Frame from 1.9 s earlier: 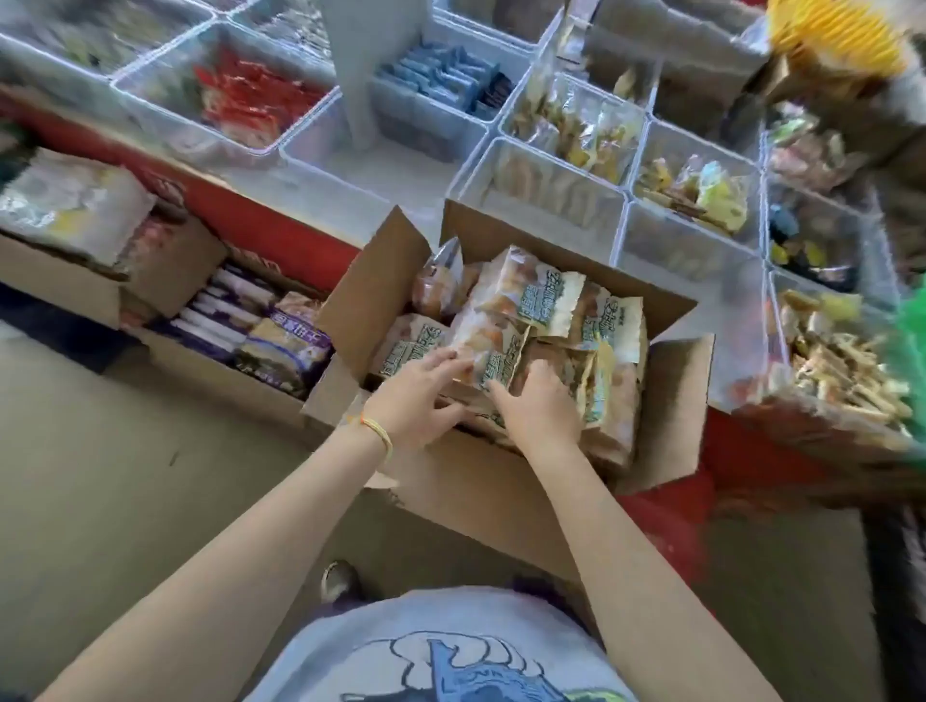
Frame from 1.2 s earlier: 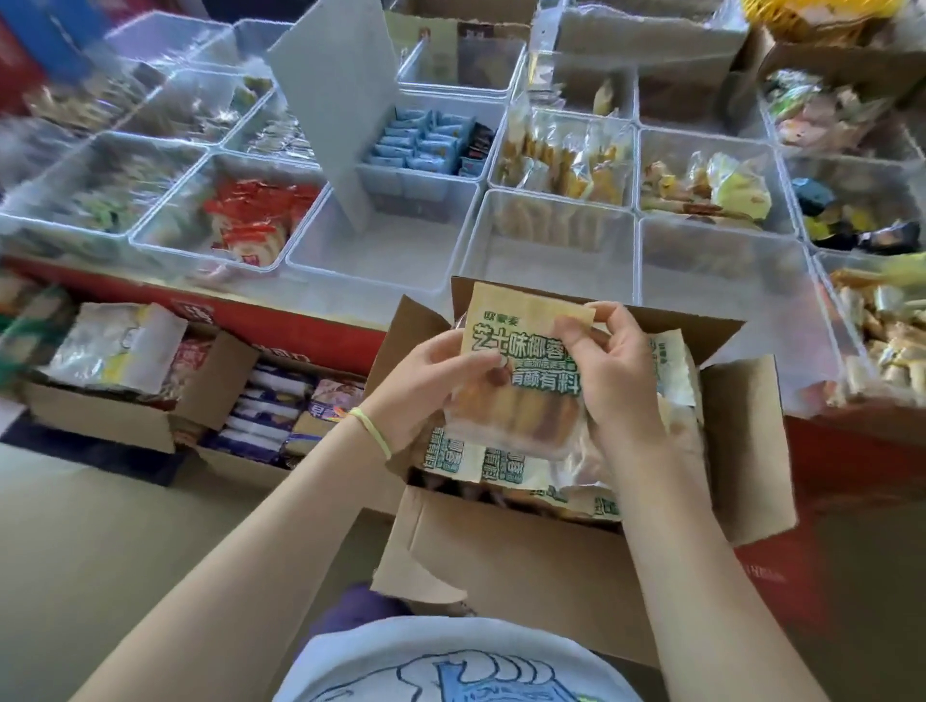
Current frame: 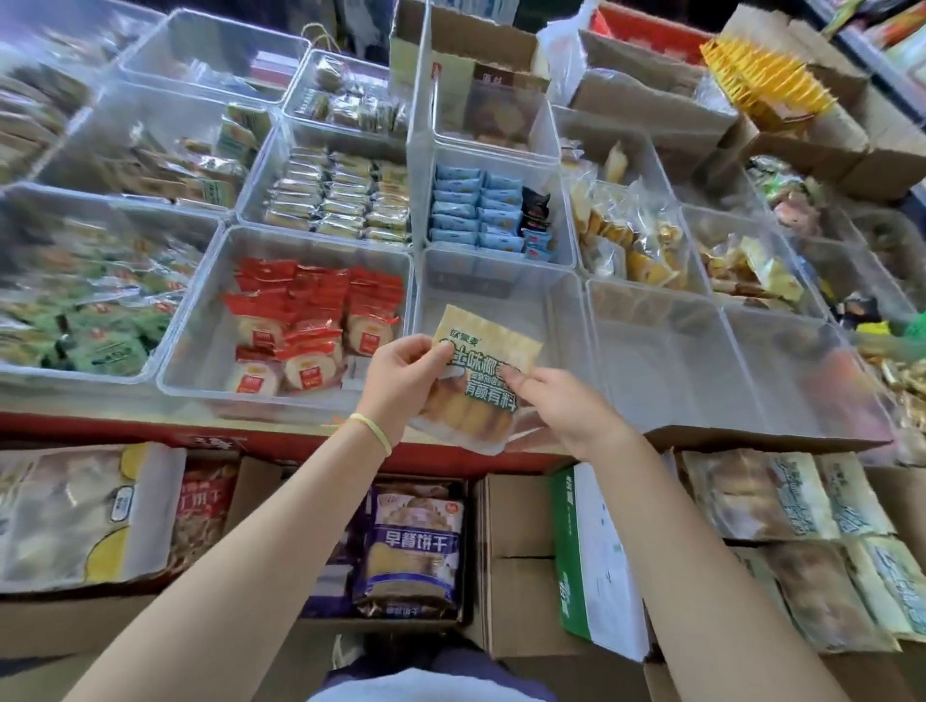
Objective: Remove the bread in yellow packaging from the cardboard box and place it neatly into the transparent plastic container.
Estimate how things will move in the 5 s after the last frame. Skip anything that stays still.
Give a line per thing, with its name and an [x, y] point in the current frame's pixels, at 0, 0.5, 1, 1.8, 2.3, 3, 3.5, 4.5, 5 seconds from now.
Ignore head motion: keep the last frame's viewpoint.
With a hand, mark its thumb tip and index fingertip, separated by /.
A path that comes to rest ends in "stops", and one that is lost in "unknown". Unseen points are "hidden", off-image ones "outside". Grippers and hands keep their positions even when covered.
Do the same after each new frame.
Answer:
yellow bread packet: [475, 376] [480, 304] [455, 296] stops
yellow bread packet: [755, 494] [755, 494] [755, 494] [755, 494] [755, 494] [755, 494] [757, 490] [799, 519] [636, 440]
left hand: [449, 344]/[451, 367] [424, 338]/[420, 296] [420, 336]/[420, 297] [421, 337]/[419, 294] [422, 337]/[418, 293] [527, 358]/[527, 354] [745, 513]/[743, 513] [850, 525]/[798, 486] [635, 484]/[622, 412]
right hand: [499, 369]/[493, 392] [495, 306]/[492, 308] [467, 285]/[465, 291] [468, 284]/[473, 285] [449, 326]/[440, 298] [610, 344]/[594, 344] [834, 530]/[844, 508] [916, 504]/outside [717, 381]/[722, 412]

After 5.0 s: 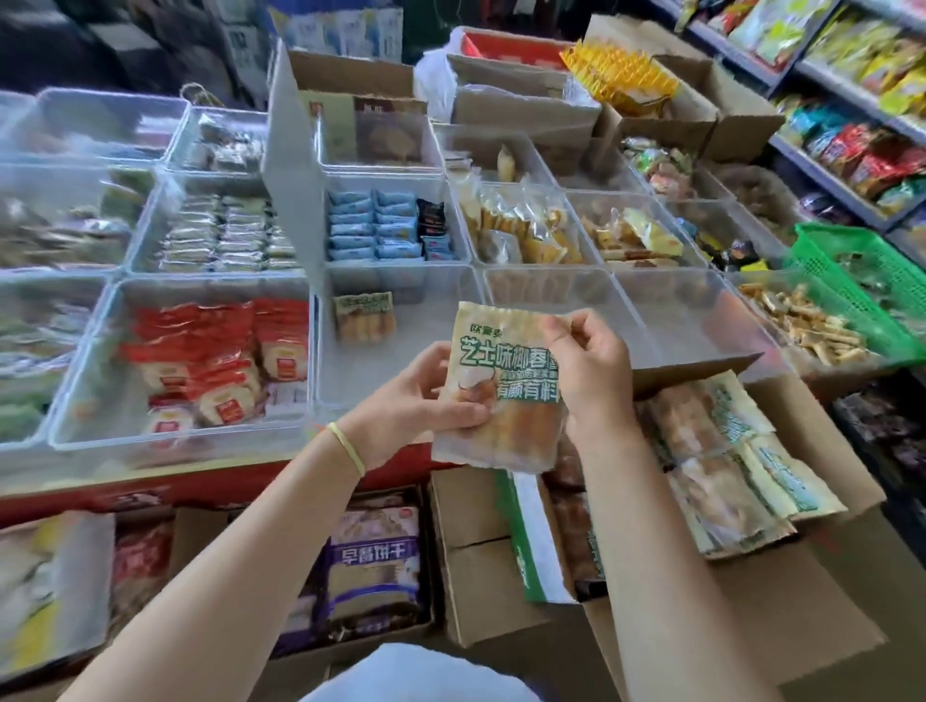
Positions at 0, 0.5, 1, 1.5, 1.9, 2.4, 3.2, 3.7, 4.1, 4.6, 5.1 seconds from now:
yellow bread packet: [503, 386] [357, 333] [384, 301] [361, 326] [364, 333] [366, 340] stops
yellow bread packet: [579, 538] [579, 538] [579, 538] [579, 538] [579, 538] [579, 538] [579, 538] [590, 539] [624, 501] [650, 446] [425, 375]
left hand: [483, 416]/[479, 363] [342, 313]/[337, 334] [322, 329]/[308, 312] [330, 361]/[303, 318] [329, 363]/[303, 318] [332, 359]/[301, 317] [562, 380]/[571, 386] [618, 480]/[625, 471] [653, 494]/[649, 460] [703, 457]/[659, 423] [405, 374]/[393, 347]
right hand: [542, 315]/[550, 340] [392, 274]/[397, 293] [403, 304]/[400, 305] [369, 324]/[376, 320] [367, 328]/[386, 348] [367, 330]/[394, 346] [607, 381]/[604, 386] [628, 524]/[646, 538] [690, 485]/[695, 499] [723, 377]/[714, 388] [443, 359]/[439, 370]

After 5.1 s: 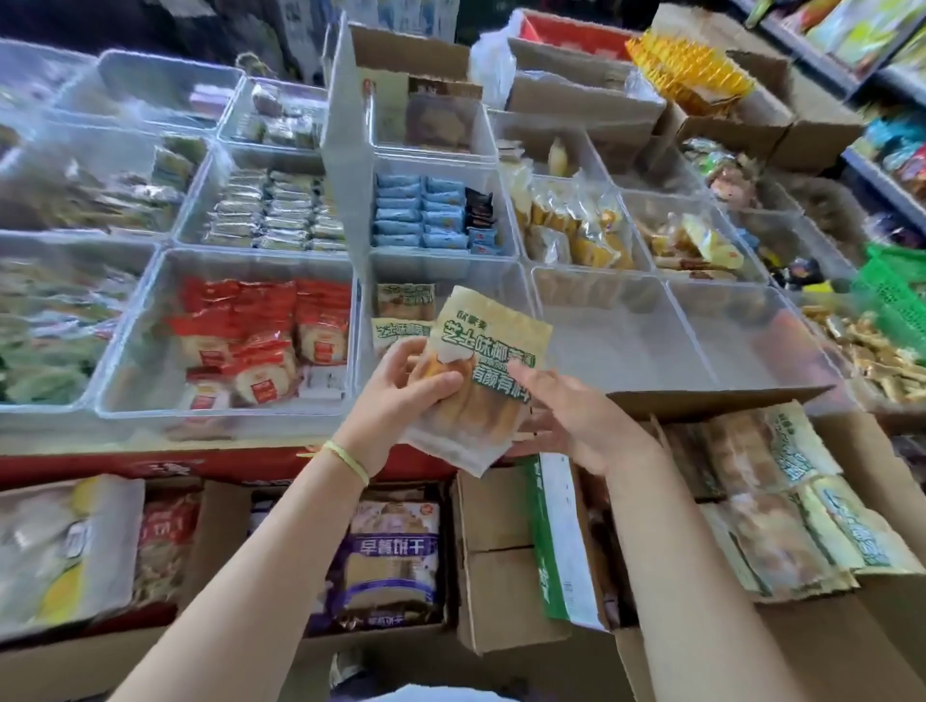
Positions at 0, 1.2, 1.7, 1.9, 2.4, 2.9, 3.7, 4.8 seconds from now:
yellow bread packet: [475, 379] [407, 351] [404, 351] stops
yellow bread packet: [643, 452] [643, 452] [643, 452] [643, 452] [643, 452] [646, 454] [640, 444] [431, 327]
left hand: [462, 380]/[447, 348] [368, 362]/[352, 319] [371, 362]/[353, 321] [385, 356]/[366, 328] [635, 457]/[646, 461] [644, 517]/[650, 496] [635, 401]/[633, 401] [366, 307]/[374, 305]
right hand: [503, 367]/[491, 376] [400, 373]/[434, 347] [421, 349]/[437, 345] [457, 348]/[460, 347] [691, 468]/[691, 464] [678, 473]/[678, 470] [712, 385]/[696, 401] [426, 321]/[431, 312]

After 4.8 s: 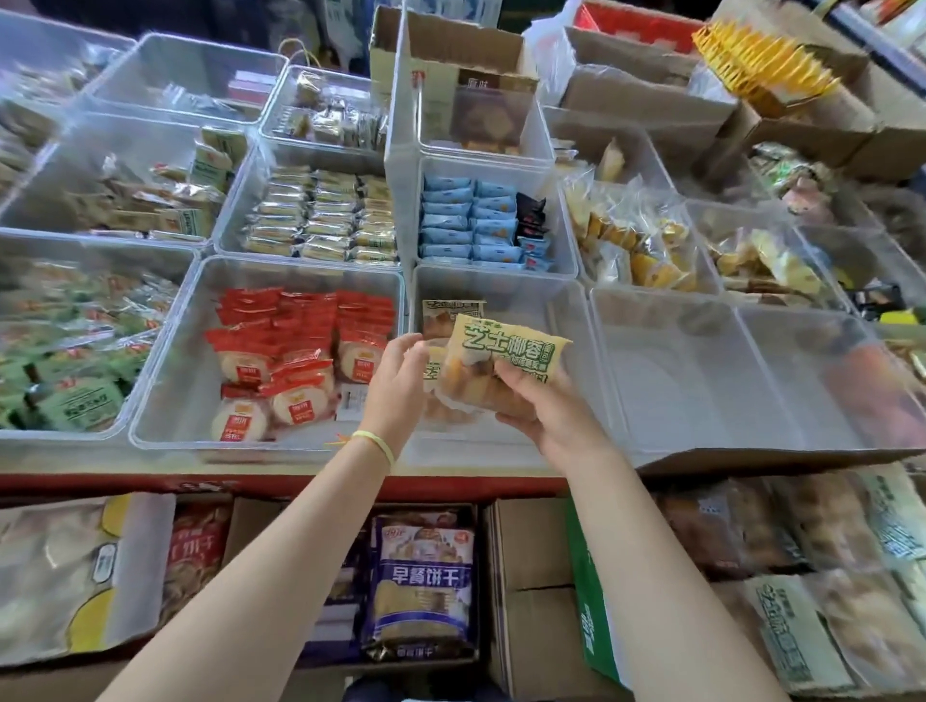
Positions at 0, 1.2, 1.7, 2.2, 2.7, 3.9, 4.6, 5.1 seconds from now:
yellow bread packet: [434, 384] [463, 370] [461, 372] [462, 373] [464, 378] [466, 381] [468, 378] [455, 373]
yellow bread packet: [496, 368] [470, 411] [464, 410] stops
left hand: [427, 343]/[433, 338] [431, 352]/[434, 357] [436, 361]/[433, 366] [433, 357]/[435, 362] [439, 368]/[440, 376] [467, 402]/[447, 369] [469, 392]/[450, 366] [463, 366]/[450, 353]
right hand: [496, 365]/[500, 352] [470, 424]/[482, 392] [467, 421]/[480, 400] [473, 434]/[487, 396] [469, 438]/[490, 399] [484, 297]/[475, 301] [475, 333]/[476, 355] [501, 342]/[494, 354]

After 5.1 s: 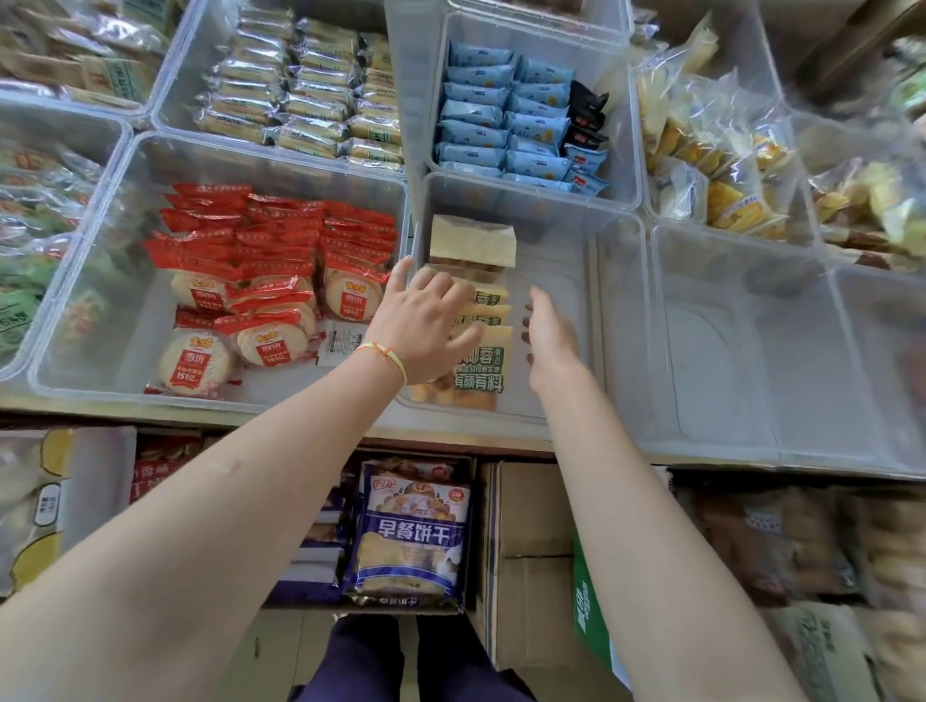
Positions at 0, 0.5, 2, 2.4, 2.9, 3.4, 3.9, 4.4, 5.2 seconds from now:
yellow bread packet: hidden outside outside outside outside [677, 594] [611, 302] [555, 256] [558, 264]
left hand: [480, 320]/[464, 299] [706, 498]/[685, 502] [864, 678]/[854, 672] outside outside [593, 447]/[579, 460] [486, 319]/[457, 238] [478, 343]/[467, 252] [477, 344]/[465, 264]
right hand: [531, 290]/[519, 303] [780, 508]/[751, 504] outside outside outside [729, 504]/[732, 485] [650, 308]/[642, 308] [579, 248]/[573, 242] [546, 288]/[538, 258]

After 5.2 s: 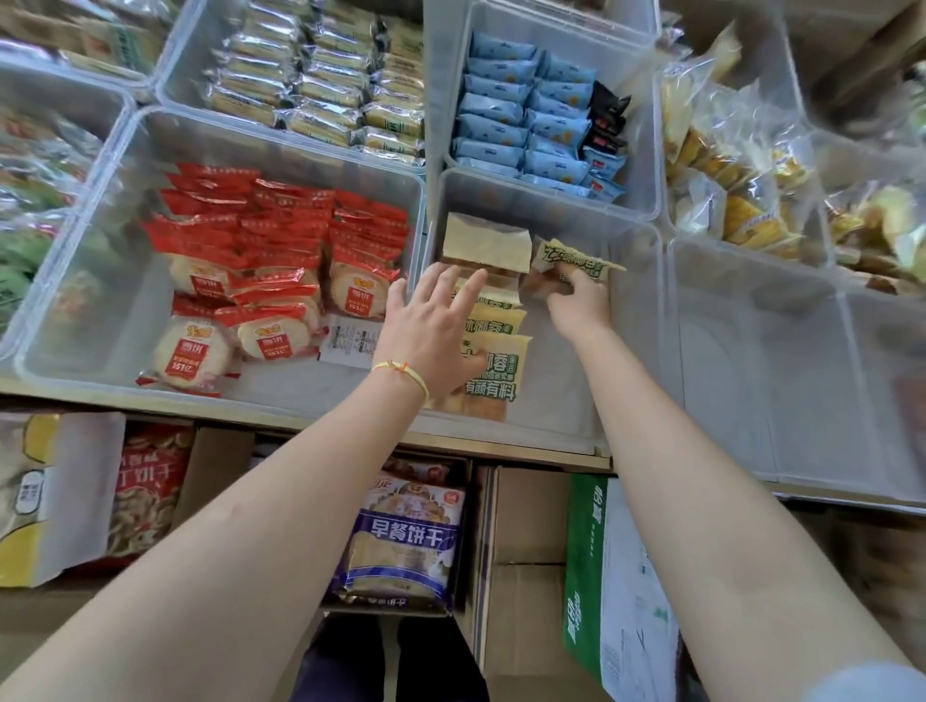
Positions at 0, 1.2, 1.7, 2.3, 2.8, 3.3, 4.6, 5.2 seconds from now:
yellow bread packet: hidden outside outside [757, 634] [660, 368] [591, 296] [563, 302] [563, 302]
left hand: [487, 349]/[480, 266] [779, 697]/[765, 629] outside [678, 505]/[681, 541] [616, 324]/[624, 348] [501, 369]/[517, 299] [775, 575]/[777, 577] outside/[874, 693]
right hand: [558, 294]/[551, 262] [847, 690]/[852, 680] outside [884, 584]/[804, 569] [707, 362]/[674, 353] [626, 295]/[619, 282] [865, 600]/[859, 590] outside

